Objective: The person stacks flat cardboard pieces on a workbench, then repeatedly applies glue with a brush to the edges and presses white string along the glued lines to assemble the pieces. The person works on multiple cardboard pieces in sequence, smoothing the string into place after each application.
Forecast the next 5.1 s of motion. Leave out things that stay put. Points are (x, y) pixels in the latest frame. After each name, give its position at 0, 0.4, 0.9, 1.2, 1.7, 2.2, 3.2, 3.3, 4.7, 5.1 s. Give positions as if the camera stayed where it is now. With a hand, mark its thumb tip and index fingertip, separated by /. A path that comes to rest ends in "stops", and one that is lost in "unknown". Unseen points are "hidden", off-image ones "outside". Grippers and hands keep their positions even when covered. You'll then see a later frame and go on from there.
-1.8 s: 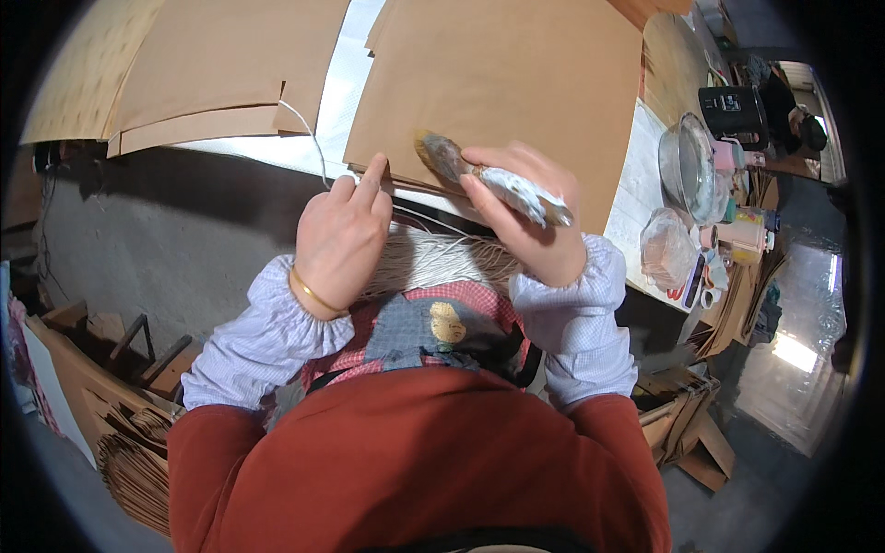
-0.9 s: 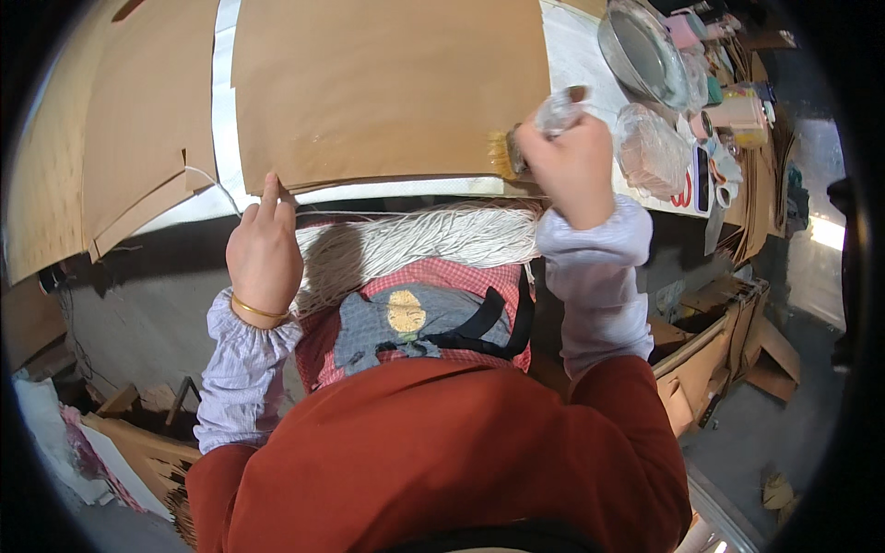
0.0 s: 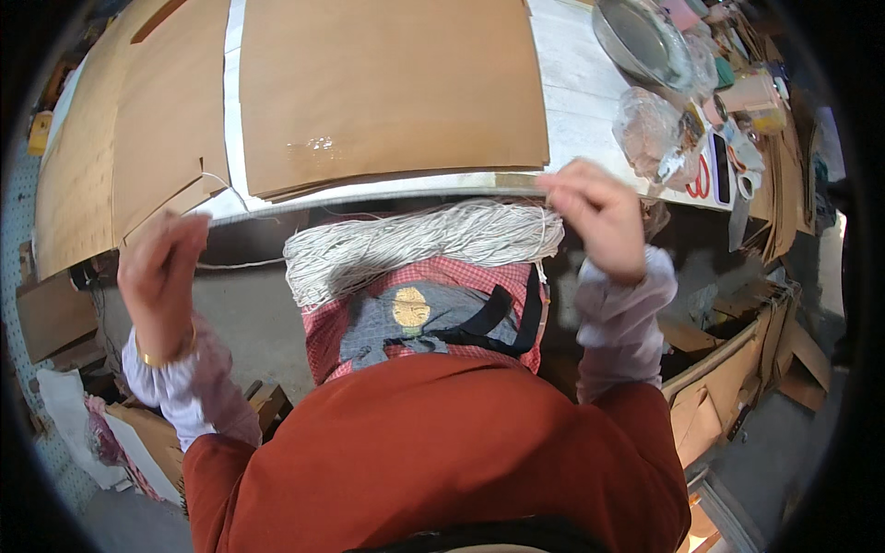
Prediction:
glue brush with wrapped handle: (680, 145) (680, 145) (680, 145) (680, 145) (680, 145) (680, 145) (680, 145) (680, 145) (702, 152) (682, 59)
flat brown paper bag: (390, 69) (390, 69) (390, 69) (389, 71) (377, 59) (380, 63) (371, 24) (363, 19) (163, 71) (163, 71)
length of white string: (277, 260) (405, 139) (407, 140) (404, 141) (385, 145) hidden hidden hidden hidden hidden
left hand: (194, 228)/(197, 218) (276, 166)/(273, 158) (280, 167)/(274, 162) (278, 167)/(272, 163) (298, 184)/(292, 154) (378, 191)/(355, 126) (278, 172)/(272, 177) (278, 176)/(277, 186) (344, 198)/(340, 170) (347, 233)/(344, 202)
right hand: (552, 200)/(539, 188) (524, 146)/(535, 136) (526, 161)/(545, 146) (517, 160)/(549, 154) (503, 140)/(504, 134) (384, 179)/(395, 112) (556, 152)/(550, 133) (551, 154)/(546, 134) (692, 154)/(696, 141) (672, 47)/(679, 61)

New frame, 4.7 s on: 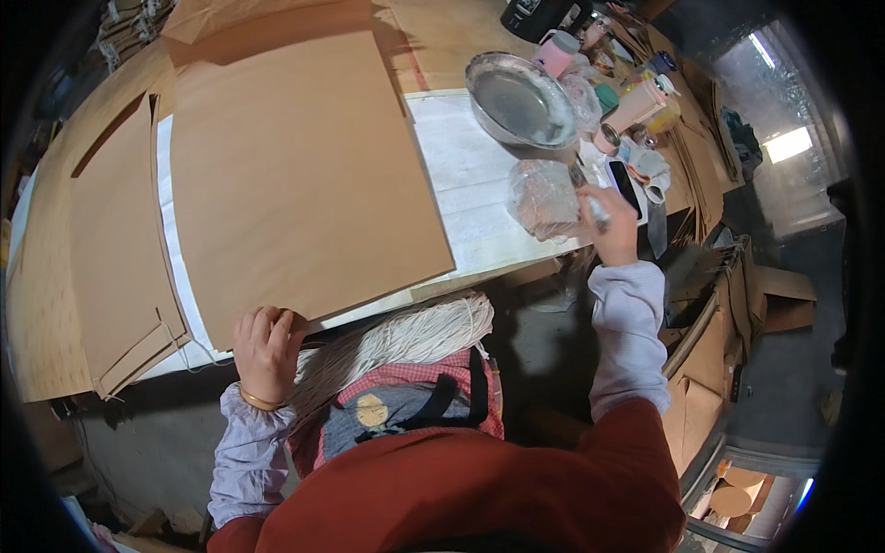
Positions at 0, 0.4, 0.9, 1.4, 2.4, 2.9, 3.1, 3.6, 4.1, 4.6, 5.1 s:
glue brush with wrapped handle: (590, 198) (558, 113) (577, 121) (291, 319) (429, 239) (542, 198) stops
flat brown paper bag: (297, 166) (297, 166) (297, 166) (297, 166) (297, 166) (297, 166) (297, 166) (297, 166) (297, 166) (300, 201) (296, 209)
length of white string: hidden hidden hidden hidden (301, 350) (350, 416) (317, 402) (326, 276) (333, 280) hidden hidden
left hand: (294, 335)/(286, 313) (305, 363)/(295, 339) (305, 399)/(304, 392) (266, 380)/(260, 373) (259, 361)/(256, 349) (284, 479)/(284, 476) (213, 435)/(210, 432) (212, 317)/(211, 316) (235, 328)/(237, 310) (245, 305)/(240, 307) (254, 299)/(239, 288)
right hand: (585, 200)/(586, 187) (548, 103)/(558, 113) (574, 98)/(586, 115) (299, 318)/(290, 304) (431, 229)/(436, 231) (436, 320)/(417, 300) (419, 375)/(404, 370) (443, 244)/(445, 241) (433, 255)/(451, 246) (413, 236)/(421, 235) (395, 235)/(400, 211)

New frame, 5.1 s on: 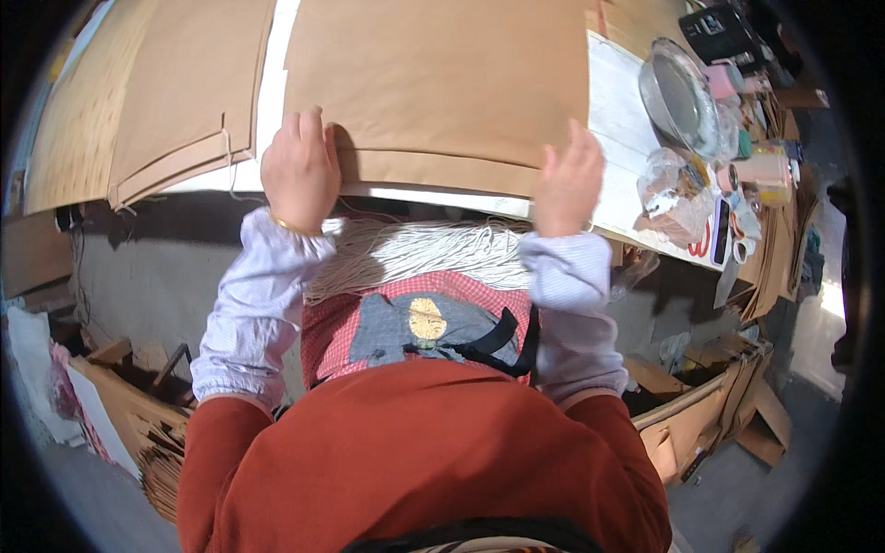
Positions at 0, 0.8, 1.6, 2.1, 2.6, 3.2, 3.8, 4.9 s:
glue brush with wrapped handle: (673, 192) (673, 192) (673, 192) (678, 193) (697, 221) (434, 138) (593, 174) (570, 177)
flat brown paper bag: (437, 69) (441, 28) (196, 53) (198, 61) stops
left hand: (347, 139)/(334, 120) (315, 150)/(286, 118) (109, 166)/(110, 174) (350, 259)/(350, 249) (370, 287)/(372, 282) (342, 211)/(337, 196) (329, 210)/(327, 202) (330, 213)/(329, 206)
right hand: (530, 145)/(547, 125) (576, 179)/(585, 152) (267, 141)/(265, 104) (678, 228)/(688, 182) (682, 211)/(694, 206) (416, 131)/(424, 141) (565, 137)/(563, 149) (560, 165)/(568, 162)

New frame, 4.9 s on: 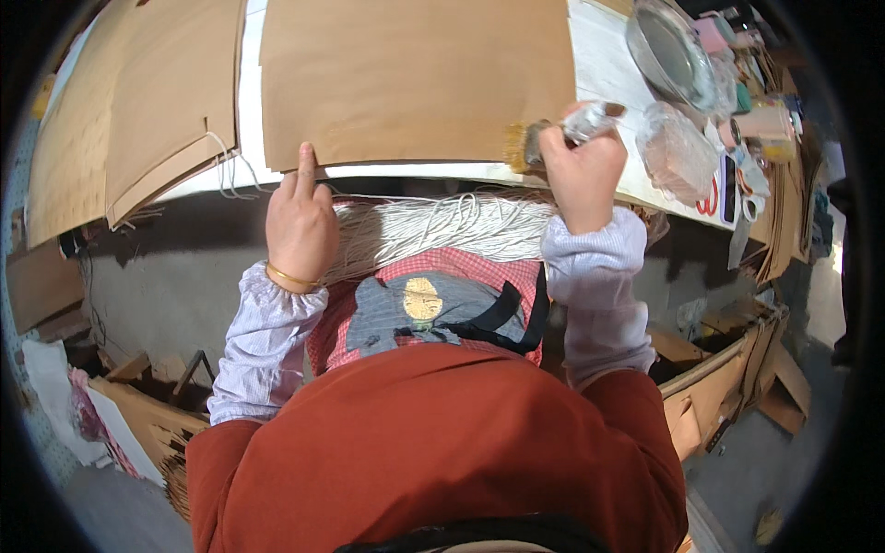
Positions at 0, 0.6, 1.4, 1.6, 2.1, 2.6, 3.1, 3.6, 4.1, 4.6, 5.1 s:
glue brush with wrapped handle: (560, 135) (698, 161) (698, 161) (698, 161) (698, 161) (698, 161) (698, 161) (698, 161) (698, 161) (698, 161) (700, 169)
flat brown paper bag: (415, 66) (415, 66) (415, 66) (415, 66) (412, 45) (417, 54) (423, 30) outside (275, 4) (188, 60) (165, 116)
length of white string: (387, 198) (378, 282) (427, 129) (433, 131) (337, 137) hidden hidden hidden hidden hidden hidden
left hand: (320, 201)/(317, 194) (306, 313)/(307, 317) (291, 136)/(287, 131) (299, 142)/(301, 134) (321, 151)/(317, 129) (390, 176)/(361, 108) (308, 140)/(284, 110) (311, 143)/(281, 109) (174, 176)/(184, 182) (116, 183)/(104, 191) (365, 179)/(364, 147)
right hand: (548, 124)/(556, 121) (575, 209)/(580, 159) (550, 151)/(564, 146) (544, 155)/(573, 153) (530, 130)/(533, 127) (433, 160)/(458, 95) (539, 133)/(569, 123) (554, 142)/(564, 130) (440, 94)/(436, 71) (285, 227)/(274, 199) (698, 181)/(703, 160)

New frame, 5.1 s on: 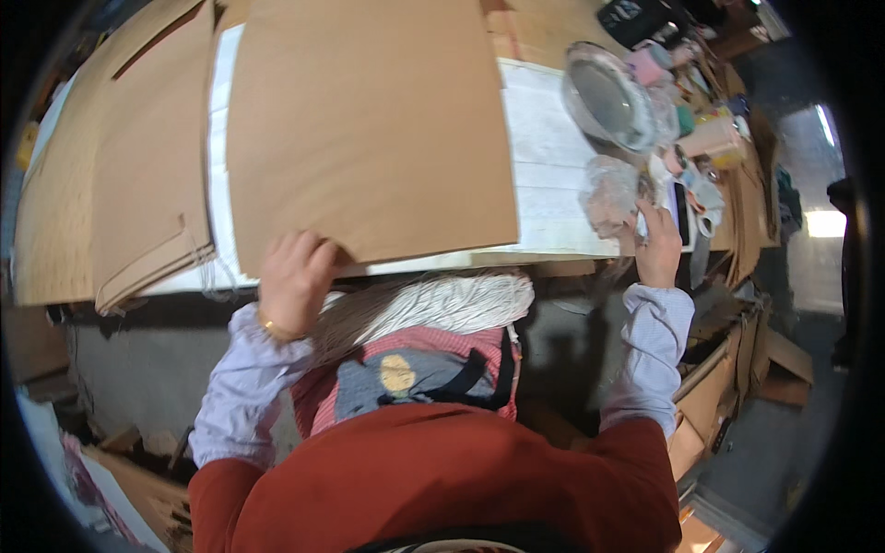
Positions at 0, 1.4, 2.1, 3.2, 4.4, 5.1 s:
glue brush with wrapped handle: (643, 210) (367, 260) (407, 219) (626, 207) stops
flat brown paper bag: (366, 118) (366, 118) (366, 118) (366, 118) (365, 152) (372, 142)
length of white string: hidden (337, 293) (348, 290) (348, 337) (380, 222) hidden
left hand: (336, 275)/(331, 248) (298, 312)/(294, 303) (298, 294)/(294, 282) (238, 346)/(236, 350) (296, 265)/(297, 235) (332, 266)/(298, 202)
right hand: (644, 220)/(646, 200) (384, 262)/(379, 242) (405, 212)/(410, 215) (450, 330)/(437, 327) (479, 225)/(479, 215) (426, 234)/(456, 188)

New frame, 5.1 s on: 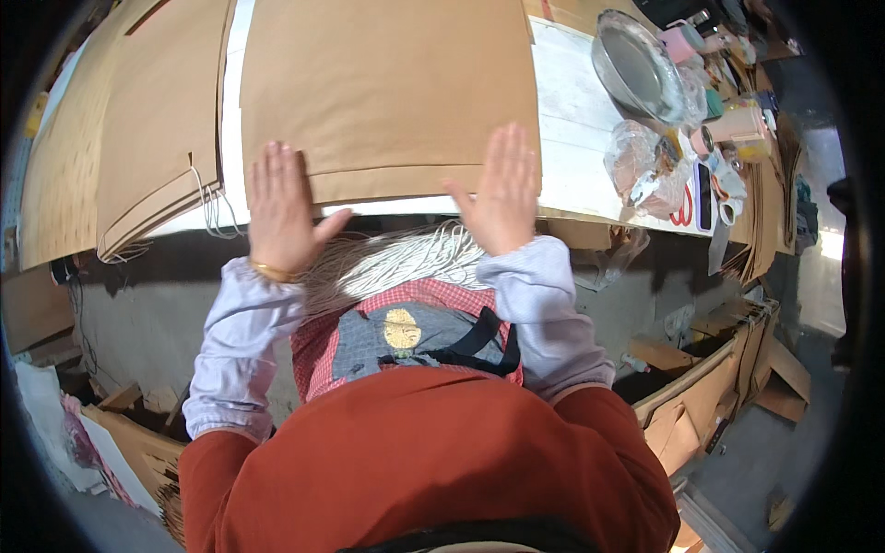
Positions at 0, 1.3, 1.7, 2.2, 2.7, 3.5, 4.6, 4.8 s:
glue brush with wrapped handle: (653, 174) (653, 174) (653, 174) (653, 174) (668, 191) (489, 151) (492, 165) (532, 155)
flat brown paper bag: (390, 80) (234, 58) (144, 107) (149, 134) stops
left hand: (339, 210)/(307, 141) (156, 224)/(132, 211) (101, 217)/(86, 207) (345, 227)/(364, 192) (336, 242)/(334, 213) (315, 234)/(305, 215) (304, 236)/(298, 234) (304, 238)/(297, 236)
right hand: (441, 182)/(477, 135) (406, 145)/(407, 122) (245, 212)/(238, 164) (642, 190)/(643, 165) (660, 189)/(670, 178) (470, 141)/(481, 148) (477, 154)/(479, 153) (532, 149)/(534, 143)

